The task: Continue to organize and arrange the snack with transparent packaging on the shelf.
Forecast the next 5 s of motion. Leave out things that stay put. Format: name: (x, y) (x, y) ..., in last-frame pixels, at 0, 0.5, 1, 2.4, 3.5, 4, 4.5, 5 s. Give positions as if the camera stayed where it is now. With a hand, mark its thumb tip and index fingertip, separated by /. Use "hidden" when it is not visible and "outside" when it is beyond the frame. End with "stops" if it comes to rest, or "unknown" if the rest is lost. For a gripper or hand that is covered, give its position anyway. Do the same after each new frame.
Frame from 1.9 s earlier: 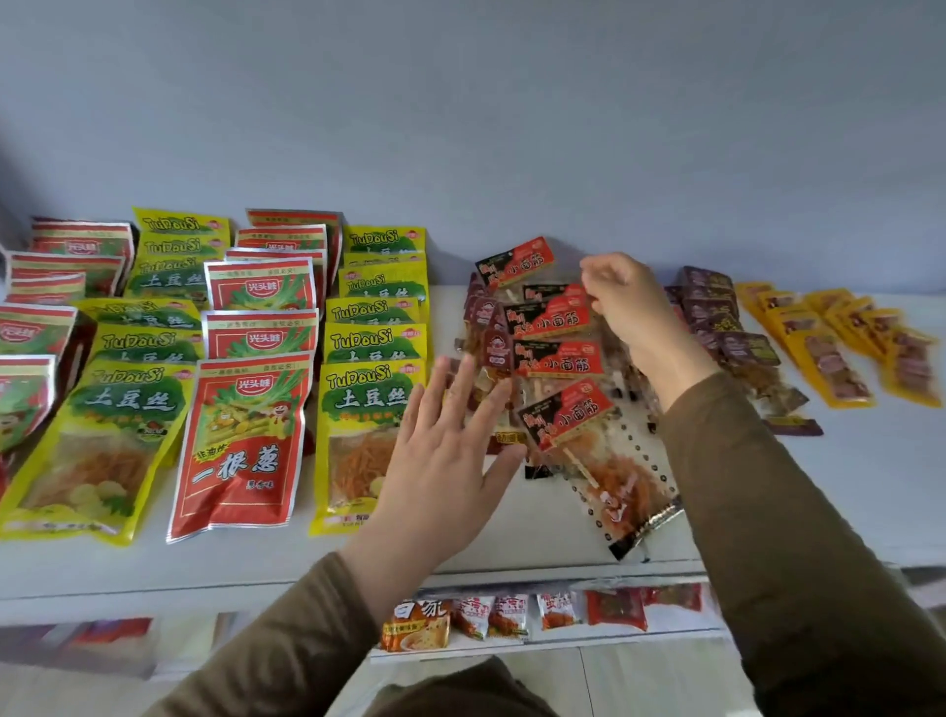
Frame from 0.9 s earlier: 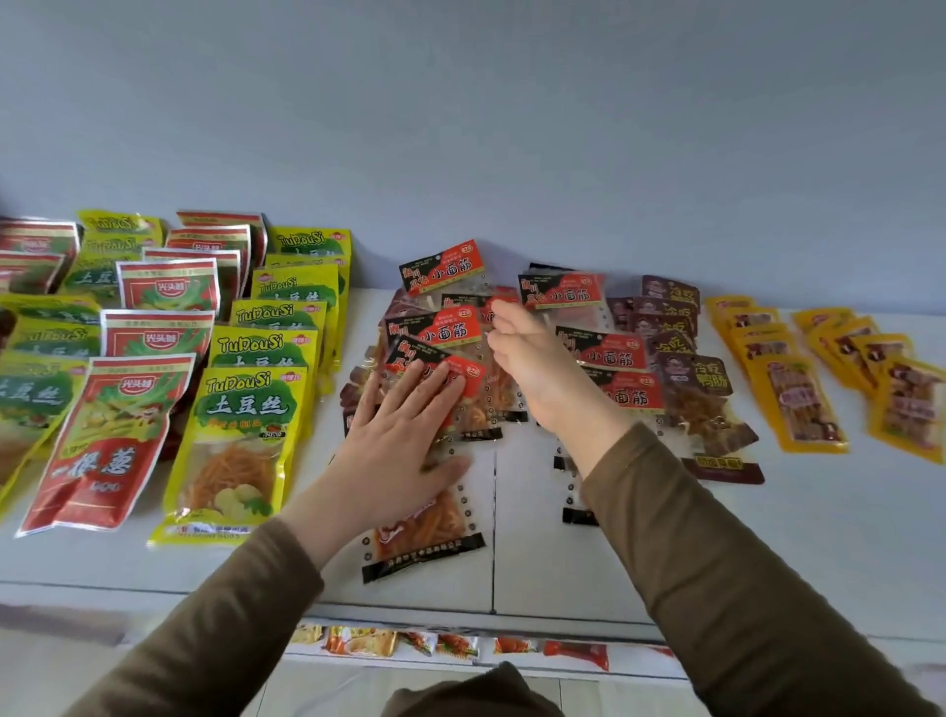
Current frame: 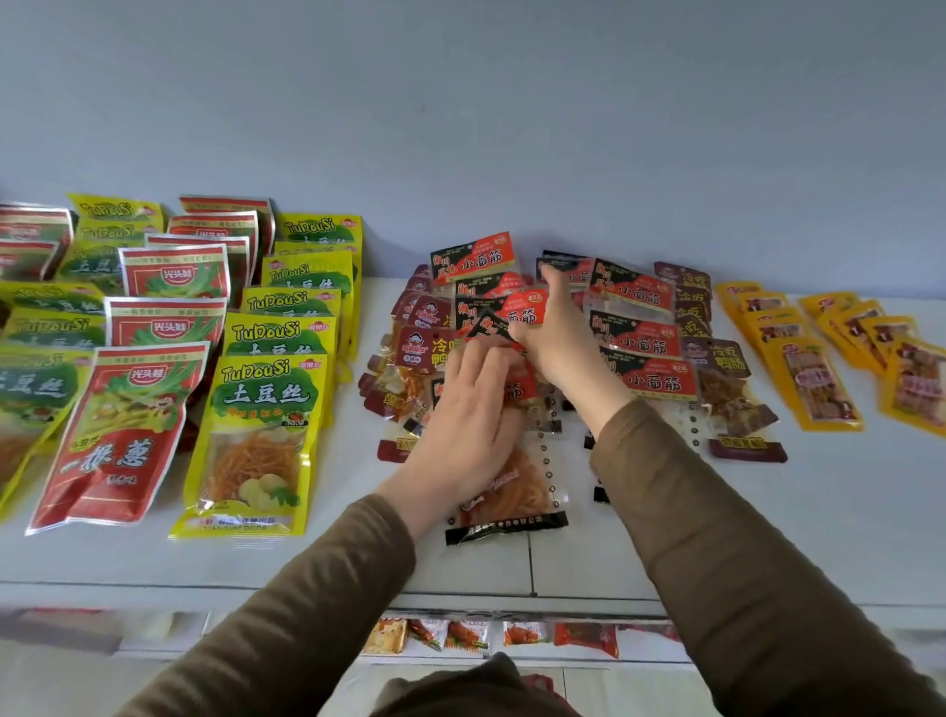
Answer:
stack of transparent snack packets with red and black tops: (500, 370) (520, 366) (539, 365) (580, 346) stops
stack of brown snack packets: (414, 362) (414, 362) (419, 353) (420, 341) (410, 343) (405, 354) (403, 352) (395, 354)
left hand: (511, 409)/(517, 369) (549, 418)/(544, 362) (469, 398)/(466, 352) (446, 406)/(421, 349) (435, 388)/(416, 334) (431, 440)/(436, 378) (431, 416)/(436, 359) (426, 424)/(437, 373)
right hand: (514, 320)/(545, 262) (524, 287)/(544, 222) (484, 349)/(473, 309) (431, 288)/(460, 270) (413, 298)/(430, 272) (434, 294)/(449, 281) (431, 285)/(438, 281) (430, 280)/(414, 285)

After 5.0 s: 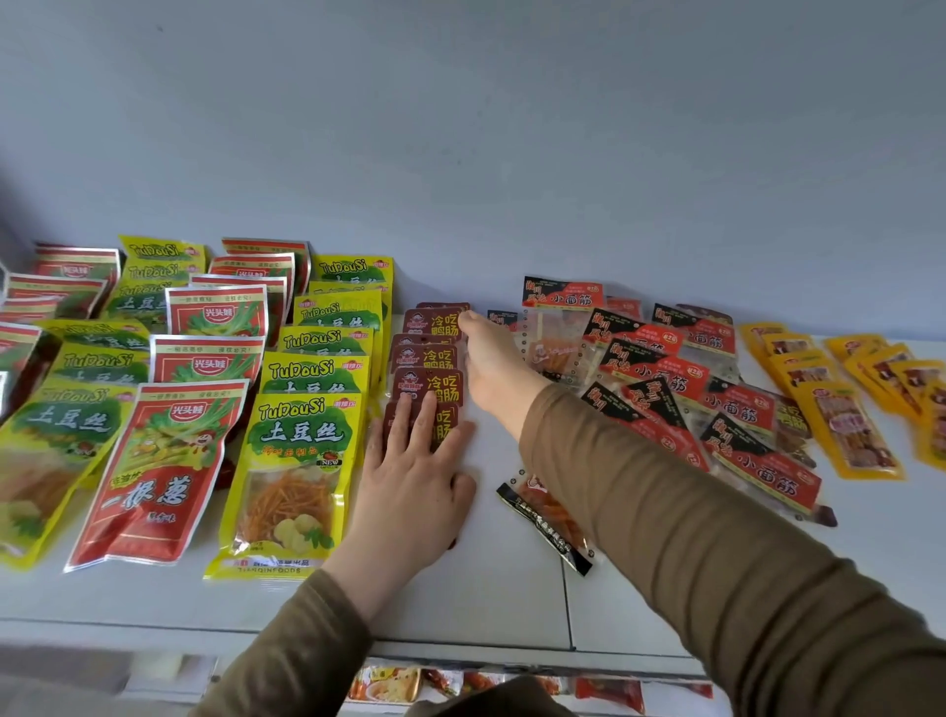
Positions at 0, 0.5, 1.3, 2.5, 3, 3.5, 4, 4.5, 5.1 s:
stack of transparent snack packets with red and black tops: (627, 402) (627, 402) (627, 402) (648, 427) (618, 419) (599, 413) (577, 405) (583, 405) (559, 406)
stack of brown snack packets: (427, 393) (422, 397) (424, 418) (437, 425) stops
left hand: (458, 464)/(468, 412) (454, 464)/(465, 409) (419, 444)/(382, 395) (605, 461)/(600, 393) (596, 453)/(510, 388) (572, 447)/(503, 364) (564, 448)/(533, 379) (569, 443)/(533, 379) (561, 411)/(509, 347)
right hand: (460, 319)/(444, 325) (460, 320)/(447, 311) (472, 310)/(458, 296) (647, 335)/(637, 312) (639, 319)/(610, 323) (563, 369)/(579, 337) (567, 340)/(570, 318) (587, 328)/(581, 326) (534, 324)/(533, 331)

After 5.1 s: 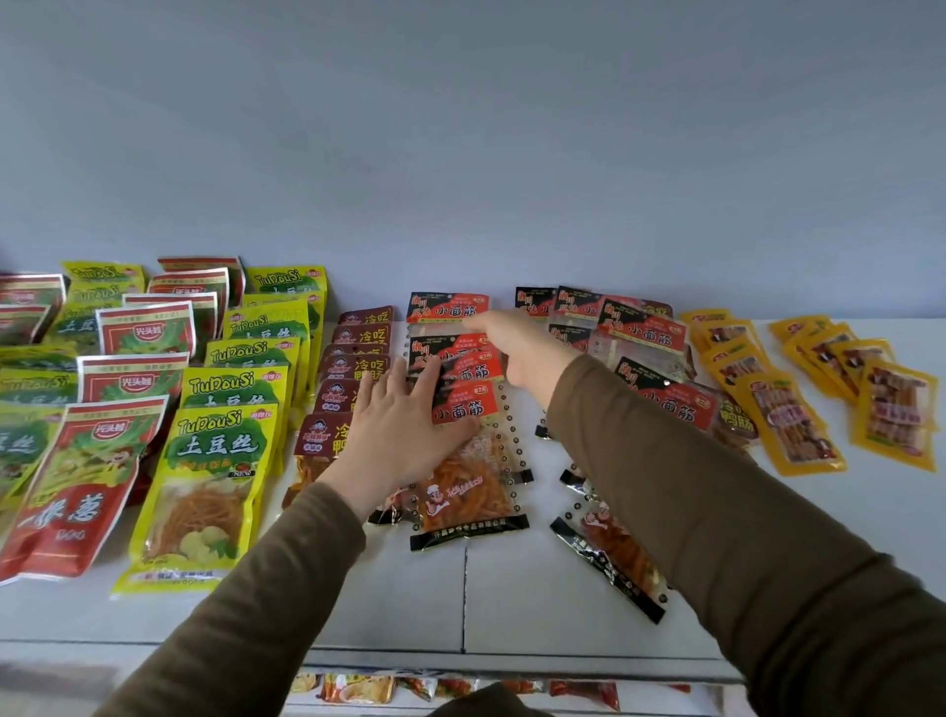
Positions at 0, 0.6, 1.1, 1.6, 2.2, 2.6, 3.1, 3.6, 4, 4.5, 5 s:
stack of transparent snack packets with red and black tops: (458, 407) (458, 409) (458, 416) (461, 420) (457, 426) (455, 438) (463, 446) (459, 471) (469, 474) (473, 480) (463, 460)
left hand: (478, 411)/(434, 349) (473, 423)/(418, 354) (365, 399)/(375, 370) (372, 393)/(379, 377) (484, 537)/(481, 462) (461, 484)/(428, 409) (461, 472)/(412, 411) (429, 468)/(373, 392) (418, 454)/(385, 416) (413, 428)/(412, 394) (494, 487)/(453, 403)
right hand: (459, 324)/(465, 331) (471, 298)/(468, 296) (479, 321)/(473, 319) (477, 321)/(470, 318) (477, 321)/(475, 320) (480, 344)/(481, 344) (513, 374)/(524, 354) (484, 439)/(503, 360) (490, 429)/(505, 373) (490, 447)/(504, 386) (488, 434)/(507, 377)

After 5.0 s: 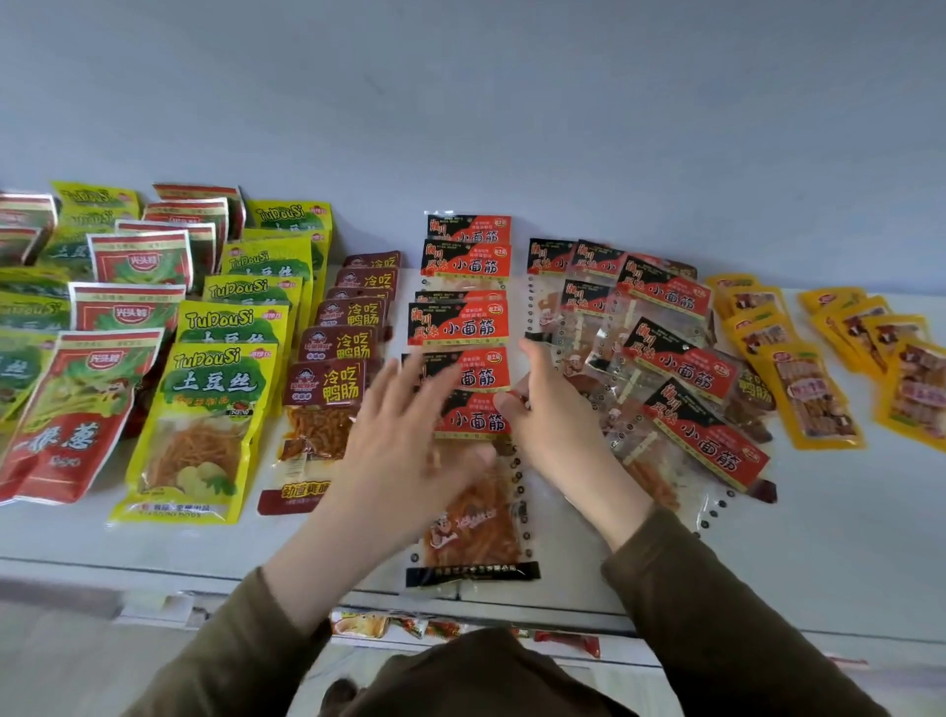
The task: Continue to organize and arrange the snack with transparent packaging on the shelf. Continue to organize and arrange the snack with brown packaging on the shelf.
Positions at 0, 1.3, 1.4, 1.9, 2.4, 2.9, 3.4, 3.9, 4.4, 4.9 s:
stack of transparent snack packets with red and black tops: (467, 414) (431, 391) stops
stack of transparent snack packets with red and black tops: (665, 381) (665, 381) (665, 381) (665, 381) (736, 424) (698, 401) (659, 386) stops
stack of brown snack packets: (752, 389) (752, 389) (752, 389) (752, 389) (752, 389) (754, 380) (845, 358) stops
left hand: (499, 442)/(461, 353) (492, 447)/(475, 372) (495, 449)/(475, 370) (580, 465)/(569, 378) (759, 477)/(748, 402) (676, 410)/(634, 351) (632, 384)/(572, 309) (622, 360)/(557, 302) (584, 353)/(514, 280) (586, 335)/(541, 284)
right hand: (495, 389)/(518, 332) (451, 286)/(468, 256) (455, 280)/(472, 250) (634, 257)/(627, 240) (742, 318)/(720, 296) (695, 366)/(675, 330) (640, 348)/(618, 313) (639, 327)/(634, 298) (640, 304)/(639, 269) (632, 290)/(650, 265)

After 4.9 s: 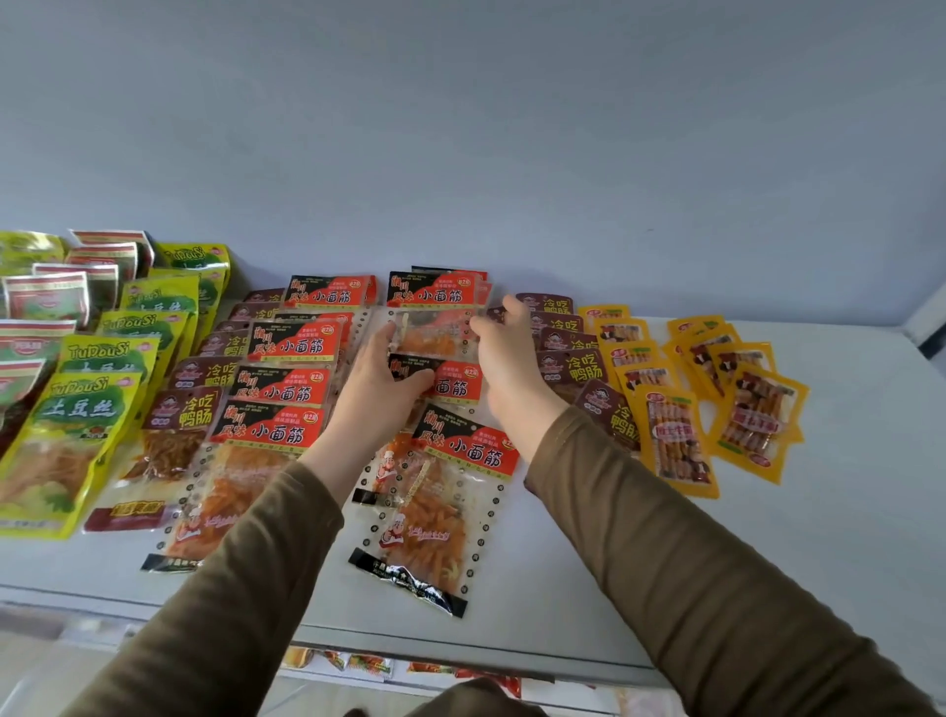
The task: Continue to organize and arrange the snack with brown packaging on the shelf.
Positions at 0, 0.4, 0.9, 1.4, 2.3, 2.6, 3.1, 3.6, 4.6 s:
stack of transparent snack packets with red and black tops: (438, 414) (442, 418) (428, 409) (430, 412) (427, 408) (433, 410) (439, 414) (421, 412) (396, 411)
left hand: (428, 363)/(393, 315) (467, 406)/(424, 322) (466, 463)/(434, 381) (438, 431)/(398, 363) (380, 317)/(386, 318) (385, 312)/(390, 312) (495, 467)/(469, 394) (465, 490)/(438, 397) (442, 456)/(418, 382)
right hand: (475, 320)/(505, 296) (470, 321)/(470, 310) (465, 329)/(460, 308) (466, 320)/(471, 316) (458, 335)/(464, 308) (450, 346)/(459, 318) (459, 337)/(475, 290) (438, 343)/(455, 310) (434, 321)/(443, 291)

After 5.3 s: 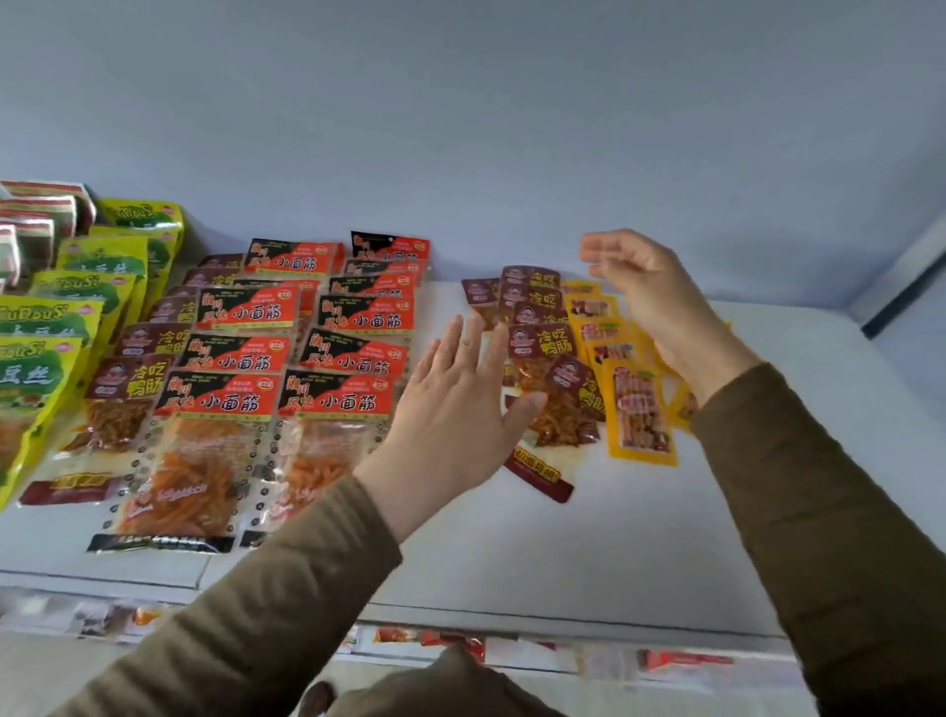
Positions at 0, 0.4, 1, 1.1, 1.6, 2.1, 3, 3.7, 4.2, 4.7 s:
stack of brown snack packets: (541, 370) (536, 376) (487, 387) (488, 384) (490, 395) (487, 393) (479, 371) (480, 377) (473, 378) (474, 383)
left hand: (543, 385)/(501, 313) (582, 374)/(557, 322) (528, 399)/(504, 344) (529, 389)/(497, 328) (539, 375)/(475, 299) (537, 409)/(503, 344) (523, 371)/(465, 318) (494, 449)/(443, 363) (476, 434)/(439, 365) (488, 424)/(468, 363)
right hand: (601, 259)/(578, 241) (580, 341)/(562, 314) (513, 290)/(522, 269) (513, 286)/(514, 268) (506, 306)/(506, 319) (489, 285)/(490, 288) (475, 294)/(480, 276) (500, 373)/(504, 348) (485, 382)/(510, 342) (504, 325)/(520, 298)

